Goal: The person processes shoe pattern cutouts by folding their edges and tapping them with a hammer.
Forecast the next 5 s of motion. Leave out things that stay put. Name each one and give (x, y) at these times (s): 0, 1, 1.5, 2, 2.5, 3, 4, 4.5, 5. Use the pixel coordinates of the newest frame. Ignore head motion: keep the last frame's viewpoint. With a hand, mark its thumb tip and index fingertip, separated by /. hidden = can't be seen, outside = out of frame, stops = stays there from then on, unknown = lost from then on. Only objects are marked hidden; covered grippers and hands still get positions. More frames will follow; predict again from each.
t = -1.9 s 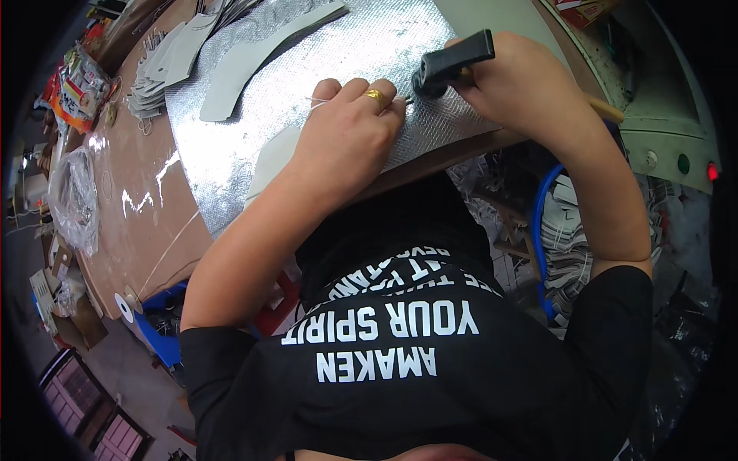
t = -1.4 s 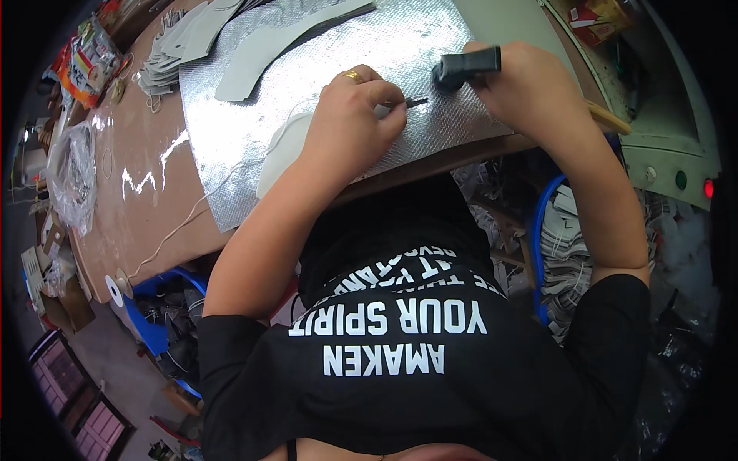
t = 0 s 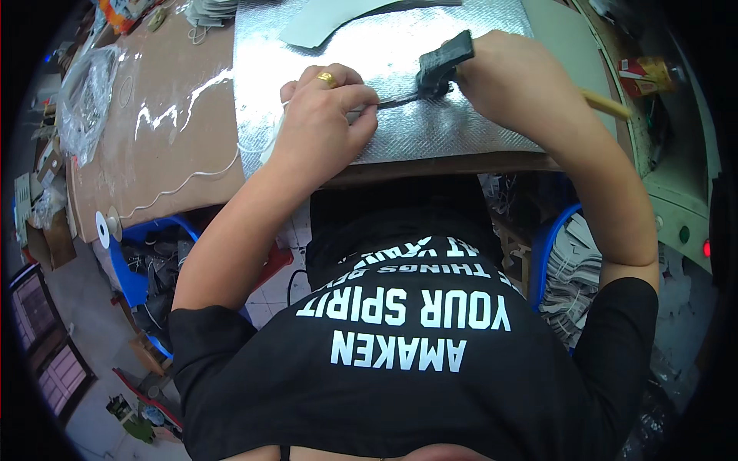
black hammer with wooden handle: (461, 69) (486, 92) (436, 79) (387, 78) (365, 77) (346, 102) (315, 134) (311, 110) (366, 111)
grey curved shoe cutout: (334, 113) (398, 96) (364, 90) (327, 101) (303, 111) (299, 115) (281, 128) (267, 141) (308, 111)
thin white cord: (208, 174) (208, 181) (196, 192) (192, 199) (181, 212) (186, 218) (177, 227) (181, 224) (173, 181)
left hand: (371, 108)/(370, 102) (396, 108)/(395, 101) (350, 114)/(347, 108) (323, 134)/(319, 131) (310, 158)/(305, 156) (301, 161)/(287, 145) (291, 178)/(278, 153) (278, 176)/(273, 173) (297, 134)/(297, 127)
right hand: (472, 76)/(461, 72) (488, 93)/(485, 95) (446, 83)/(439, 82) (401, 80)/(392, 79) (372, 85)/(364, 79) (352, 102)/(346, 94) (327, 120)/(328, 97) (306, 157)/(300, 148) (374, 129)/(389, 96)

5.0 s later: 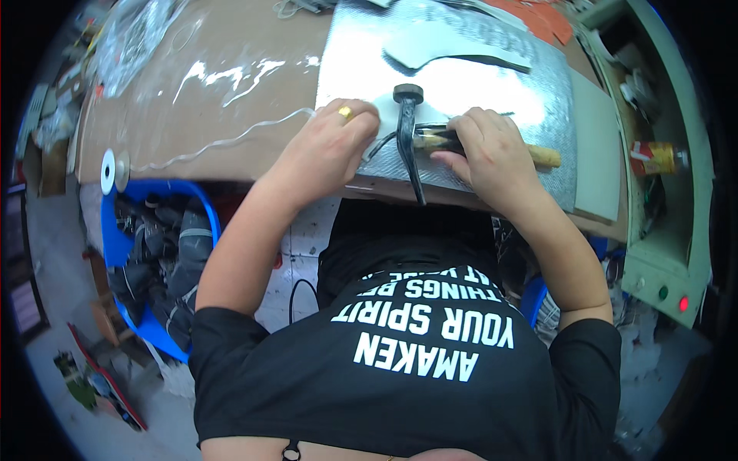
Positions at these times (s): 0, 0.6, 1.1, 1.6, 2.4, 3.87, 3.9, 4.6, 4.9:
black hammer with wooden handle: (436, 138) (538, 110) (530, 113) (533, 114) (518, 117) (568, 156) (566, 157) (578, 136) (570, 86)
grey curved shoe cutout: (390, 121) (468, 129) (434, 162) (448, 156) (450, 156) outside stops
thin white cord: (225, 141) (285, 144) (297, 96) (292, 113) (273, 120) (158, 145) (161, 139) (253, 76) (292, 59)
left hand: (369, 139)/(372, 132) (447, 169)/(452, 158) (481, 117)/(473, 109) (471, 128)/(474, 119) (443, 131)/(454, 128) outside (397, 4)/(389, 0) (500, 50)/(514, 35) (499, 61)/(509, 46)
right hand: (438, 155)/(459, 131) (536, 129)/(546, 123) (534, 133)/(542, 125) (536, 133)/(544, 125) (522, 141)/(525, 132) (552, 167)/(555, 168) (551, 168)/(554, 167) (564, 145)/(571, 138) (564, 102)/(571, 95)

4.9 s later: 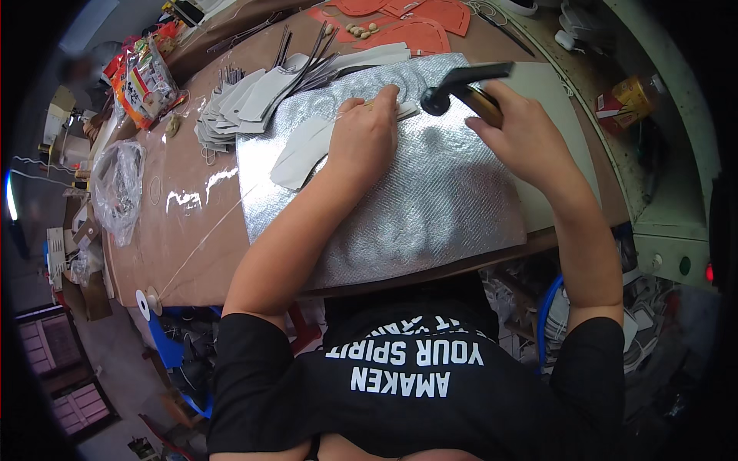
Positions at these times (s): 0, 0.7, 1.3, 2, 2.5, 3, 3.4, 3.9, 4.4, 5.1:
black hammer with wooden handle: (475, 97) (488, 103) (512, 162) (495, 196) (502, 189) (498, 174) (486, 185) (518, 172) (486, 184) (457, 172)
grey curved shoe cutout: (316, 138) (367, 117) (344, 221) (341, 223) (344, 231) (341, 230) (343, 226) (348, 221) (338, 219) (311, 232)
thin white cord: (217, 225) (218, 232) (240, 281) (265, 271) (263, 273) (261, 267) (253, 262) (257, 263) (251, 263) (232, 278)
left hand: (394, 113)/(394, 92) (376, 95)/(371, 85) (427, 226)/(435, 214) (436, 206)/(430, 197) (432, 216)/(438, 202) (433, 216)/(440, 205) (431, 217)/(435, 213) (446, 206)/(447, 200) (426, 207)/(425, 201) (383, 215)/(383, 211)
right hand: (474, 121)/(483, 105) (480, 126)/(495, 116) (494, 185)/(514, 166) (503, 197)/(497, 190) (510, 202)/(508, 194) (503, 178)/(495, 169) (500, 184)/(492, 175) (515, 181)/(508, 169) (504, 188)/(495, 179) (470, 178)/(461, 168)

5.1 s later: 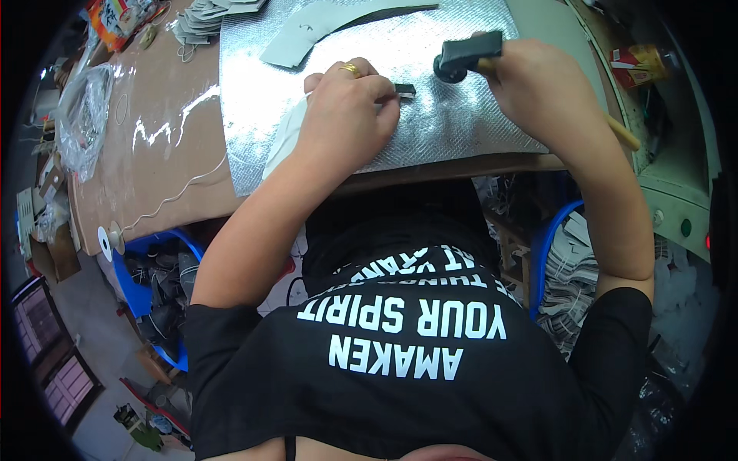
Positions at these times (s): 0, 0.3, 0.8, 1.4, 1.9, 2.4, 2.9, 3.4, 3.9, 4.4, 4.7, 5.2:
black hammer with wooden handle: (482, 62) (494, 69) (463, 73) (474, 75) (523, 99) (509, 92) (472, 93) (417, 94) (369, 93) (422, 74) (491, 109) (448, 99)
grey curved shoe cutout: (297, 122) (300, 120) (353, 106) (303, 111) (346, 112) (332, 115) (302, 130) (292, 130) (313, 111) (331, 107) (403, 103) (381, 100)
thin white cord: (196, 179) (201, 185) (198, 184) (203, 181) (235, 157) (223, 166) (202, 183) (199, 198) (180, 201) (181, 204) (208, 173) (204, 194)
left hand: (389, 103)/(388, 99) (400, 103)/(407, 91) (404, 96)/(398, 86) (405, 103)/(402, 94) (447, 112)/(443, 105) (431, 113)/(430, 106) (394, 120)/(394, 115) (352, 122)/(351, 113) (314, 132)/(314, 127) (328, 126)/(325, 122) (393, 125)/(388, 117) (373, 127)/(367, 120)
right hand: (497, 70)/(486, 60) (505, 71)/(492, 61) (490, 71)/(480, 64) (496, 80)/(490, 72) (539, 107)/(530, 98) (529, 100)/(518, 91) (494, 93)/(482, 84) (448, 84)/(433, 77) (393, 81)/(377, 75) (444, 77)/(435, 73) (502, 112)/(500, 112) (469, 98)/(455, 93)

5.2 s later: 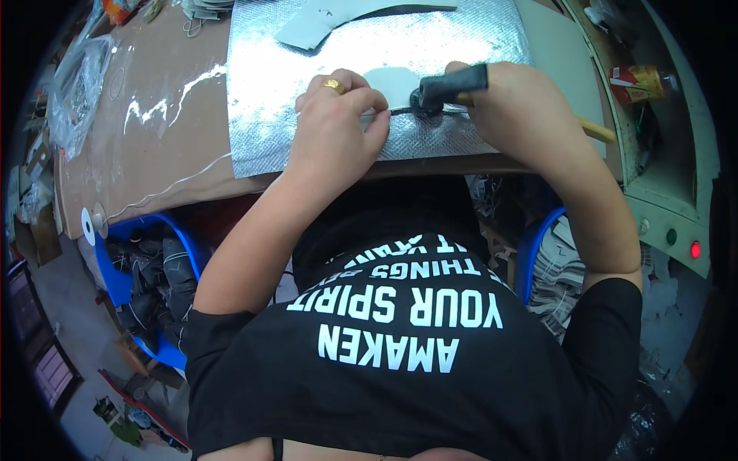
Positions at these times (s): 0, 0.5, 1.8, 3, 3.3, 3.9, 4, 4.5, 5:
black hammer with wooden handle: (461, 96) (433, 90) (410, 81) (414, 82) (549, 45) (489, 60) (492, 60) (485, 55) (488, 49)
grey curved shoe cutout: (394, 90) (367, 95) (351, 106) (362, 96) (387, 89) (390, 137) (370, 128) (378, 108) (376, 130)
thin white cord: (202, 171) (193, 188) (188, 207) (173, 159) (192, 185) (193, 129) (194, 128) (194, 119) (197, 125)
left hand: (384, 116)/(378, 108) (355, 129)/(352, 124) (336, 166)/(325, 131) (339, 122)/(340, 116) (362, 142)/(366, 134) (427, 83)/(430, 69) (430, 79)/(427, 66) (426, 58)/(423, 51) (416, 84)/(426, 79)
right hand: (482, 97)/(469, 91) (453, 94)/(437, 83) (420, 94)/(425, 74) (418, 104)/(442, 84) (519, 58)/(521, 65) (506, 69)/(500, 60) (508, 78)/(501, 71) (510, 76)/(498, 64) (510, 69)/(496, 56)

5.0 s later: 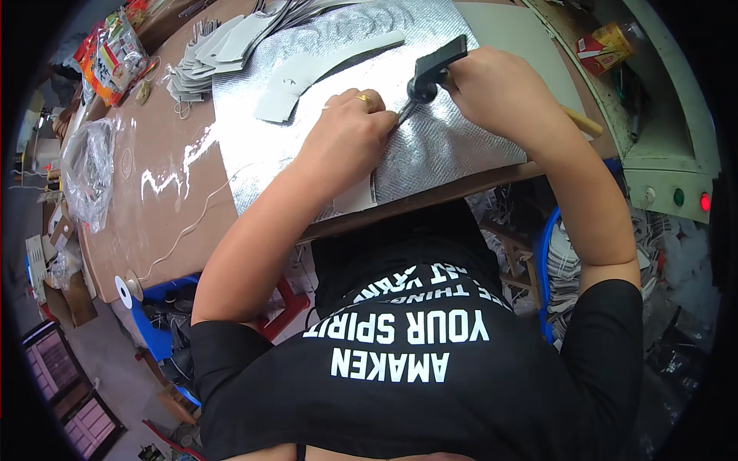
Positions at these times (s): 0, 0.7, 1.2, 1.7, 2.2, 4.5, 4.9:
black hammer with wooden handle: (444, 73) (417, 90) (410, 82) (401, 110) (378, 120) (498, 78) (408, 29)
grey curved shoe cutout: (361, 179) (368, 168) (374, 166) (370, 175) (364, 180) (246, 30) (246, 30)
thin white cord: (208, 203) (204, 206) (199, 213) (198, 216) (195, 223) (197, 175) (197, 184)
left hand: (387, 127)/(394, 120) (359, 141)/(370, 134) (356, 151)/(361, 143) (355, 155)/(356, 148) (354, 176)/(345, 167) (384, 21)/(376, 18) (374, 36)/(371, 30)
right hand: (468, 87)/(454, 77) (440, 99)/(427, 93) (421, 92)/(412, 88) (422, 113)/(415, 107) (396, 118)/(387, 113) (485, 88)/(487, 83) (424, 32)/(419, 27)

